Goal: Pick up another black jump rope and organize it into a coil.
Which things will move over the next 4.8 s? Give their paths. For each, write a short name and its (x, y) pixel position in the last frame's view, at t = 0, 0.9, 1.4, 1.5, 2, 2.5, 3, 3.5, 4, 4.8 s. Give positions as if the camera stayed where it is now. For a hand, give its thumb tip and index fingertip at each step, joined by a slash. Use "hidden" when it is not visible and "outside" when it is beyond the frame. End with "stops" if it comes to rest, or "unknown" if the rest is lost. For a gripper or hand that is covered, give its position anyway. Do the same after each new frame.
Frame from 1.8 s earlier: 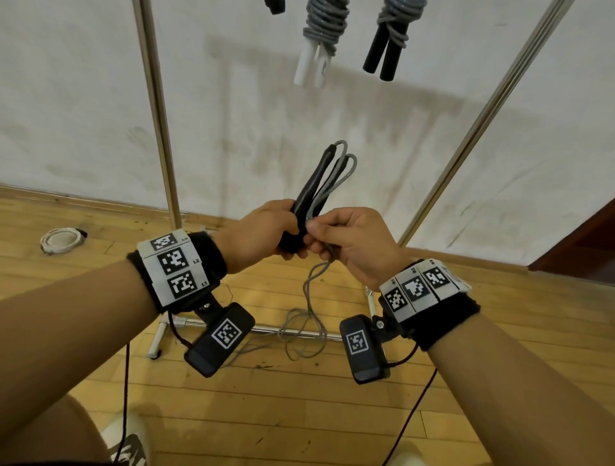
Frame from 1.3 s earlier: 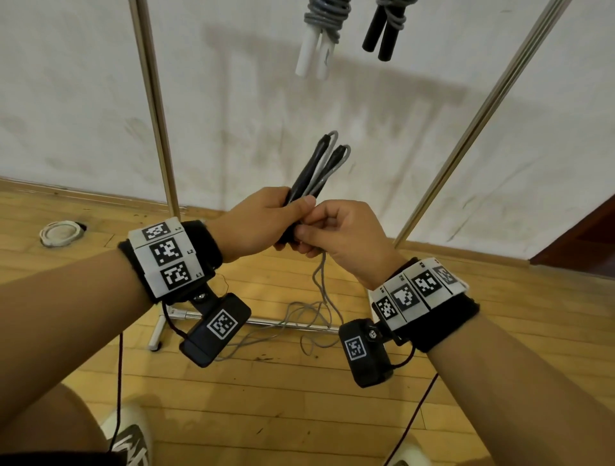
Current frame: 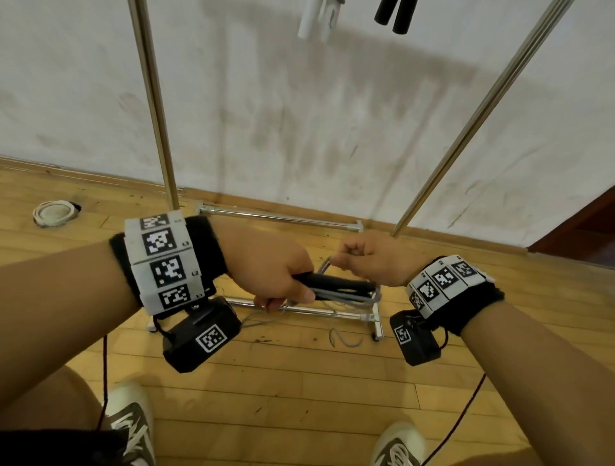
black-handled jump rope with gray cord: (327, 286) (304, 194) (320, 209) (324, 208) (324, 286) (293, 251) (307, 197) (326, 254) (312, 280) (315, 203)
left hand: (315, 293)/(294, 297) (298, 216)/(291, 227) (309, 233)/(302, 243) (313, 234)/(307, 242) (304, 298)/(286, 302) (287, 265)/(269, 272) (300, 216)/(286, 227) (309, 267)/(299, 272) (297, 291)/(280, 291) (302, 221)/(289, 230)
right hand: (329, 260)/(343, 269) (305, 237)/(298, 236) (318, 253)/(312, 260) (319, 248)/(318, 263) (314, 263)/(325, 273) (297, 247)/(304, 255) (309, 231)/(299, 246) (321, 271)/(320, 280) (320, 229)/(323, 255) (322, 227)/(315, 250)

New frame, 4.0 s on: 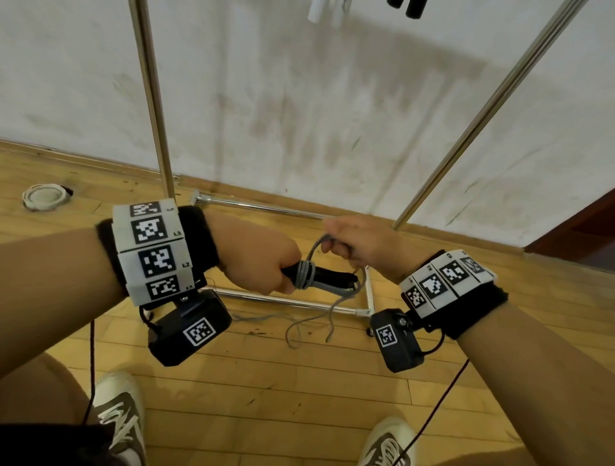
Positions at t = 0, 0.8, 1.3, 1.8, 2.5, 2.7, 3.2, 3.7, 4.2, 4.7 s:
black-handled jump rope with gray cord: (311, 276) (317, 196) (320, 263) (300, 221) (321, 217) (323, 247) (308, 242) (315, 196) (322, 250) (305, 228)
left hand: (295, 286)/(278, 285) (303, 214)/(289, 223) (301, 275)/(288, 278) (291, 235)/(279, 242) (301, 236)/(294, 241) (301, 262)/(288, 266) (291, 255)/(278, 257) (297, 216)/(286, 223) (301, 266)/(290, 268) (288, 243)/(275, 248)
right hand: (321, 222)/(323, 250) (323, 221)/(315, 244) (327, 252)/(344, 264) (329, 214)/(330, 222) (325, 235)/(323, 243) (343, 250)/(339, 253) (339, 210)/(340, 229) (326, 226)/(320, 237) (344, 262)/(348, 268) (349, 211)/(341, 222)

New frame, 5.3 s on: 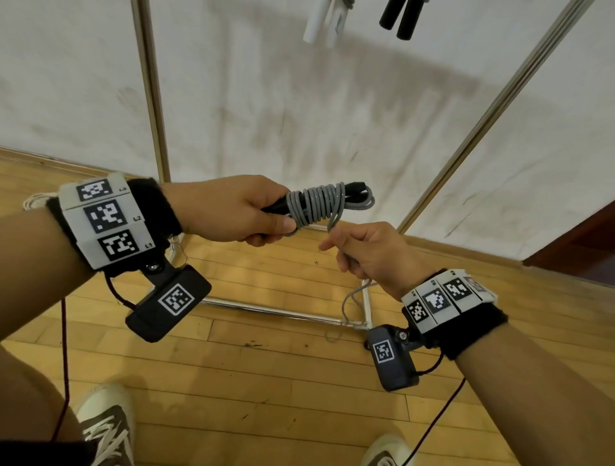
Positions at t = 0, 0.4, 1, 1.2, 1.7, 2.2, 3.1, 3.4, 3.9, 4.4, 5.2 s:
black-handled jump rope with gray cord: (315, 205) (318, 264) (299, 222) (305, 208) (319, 222) (322, 275) (319, 203) (324, 223) (323, 273) (307, 275) (318, 201)
left hand: (294, 225)/(285, 232) (294, 279)/(281, 280) (285, 237)/(271, 242) (291, 225)/(277, 233) (299, 241)/(291, 249) (298, 288)/(287, 293) (305, 224)/(292, 233) (305, 244)/(297, 252) (299, 288)/(289, 291) (286, 284)/(273, 287) (303, 221)/(291, 231)
right hand: (331, 228)/(321, 246) (336, 261)/(346, 266) (332, 236)/(320, 233) (326, 233)/(316, 236) (324, 249)/(315, 257) (327, 261)/(321, 259) (322, 226)/(314, 249) (322, 254)/(315, 261) (333, 278)/(335, 275) (320, 248)/(314, 260) (321, 233)/(315, 254)

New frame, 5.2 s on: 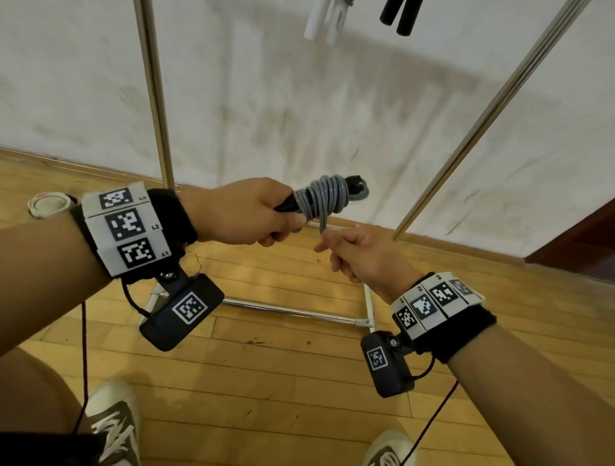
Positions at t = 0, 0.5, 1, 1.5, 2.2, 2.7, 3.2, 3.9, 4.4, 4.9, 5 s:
black-handled jump rope with gray cord: (320, 197) (328, 260) (317, 291) (316, 215) (326, 211) (320, 220) (303, 222) (297, 233) (287, 247) (289, 256) (288, 255)
left hand: (305, 217)/(293, 227) (304, 275)/(294, 279) (299, 299)/(281, 301) (308, 232)/(301, 242) (317, 231)/(313, 244) (325, 196)/(318, 210) (317, 189)/(319, 204) (323, 201)/(317, 218) (320, 222)/(312, 233) (324, 224)/(320, 244) (323, 223)/(316, 243)
right hand: (323, 229)/(317, 250) (339, 271)/(341, 266) (321, 255)/(330, 263) (332, 215)/(332, 221) (351, 205)/(357, 201) (342, 207)/(334, 204) (345, 202)/(334, 200) (331, 218)/(332, 212) (324, 229)/(322, 212) (324, 223)/(322, 217) (324, 223)/(321, 213)

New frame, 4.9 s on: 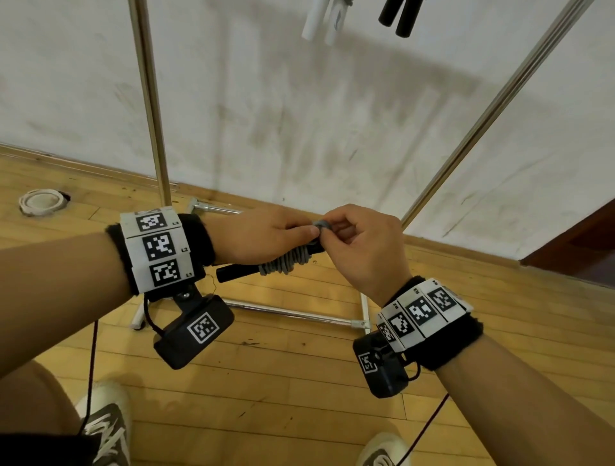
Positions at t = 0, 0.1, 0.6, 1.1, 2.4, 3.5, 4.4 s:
black-handled jump rope with gray cord: (283, 258) (282, 258) (291, 250) (304, 242) (288, 254) (379, 172) outside
left hand: (320, 227)/(315, 247) (319, 225)/(311, 245) (313, 223)/(316, 231) (322, 231)/(318, 243) (316, 234)/(314, 246) (394, 122)/(396, 118) outside
right hand: (320, 225)/(318, 220) (320, 226)/(317, 216) (313, 231)/(322, 218) (329, 235)/(323, 221) (336, 222)/(337, 223) (403, 128)/(401, 123) outside

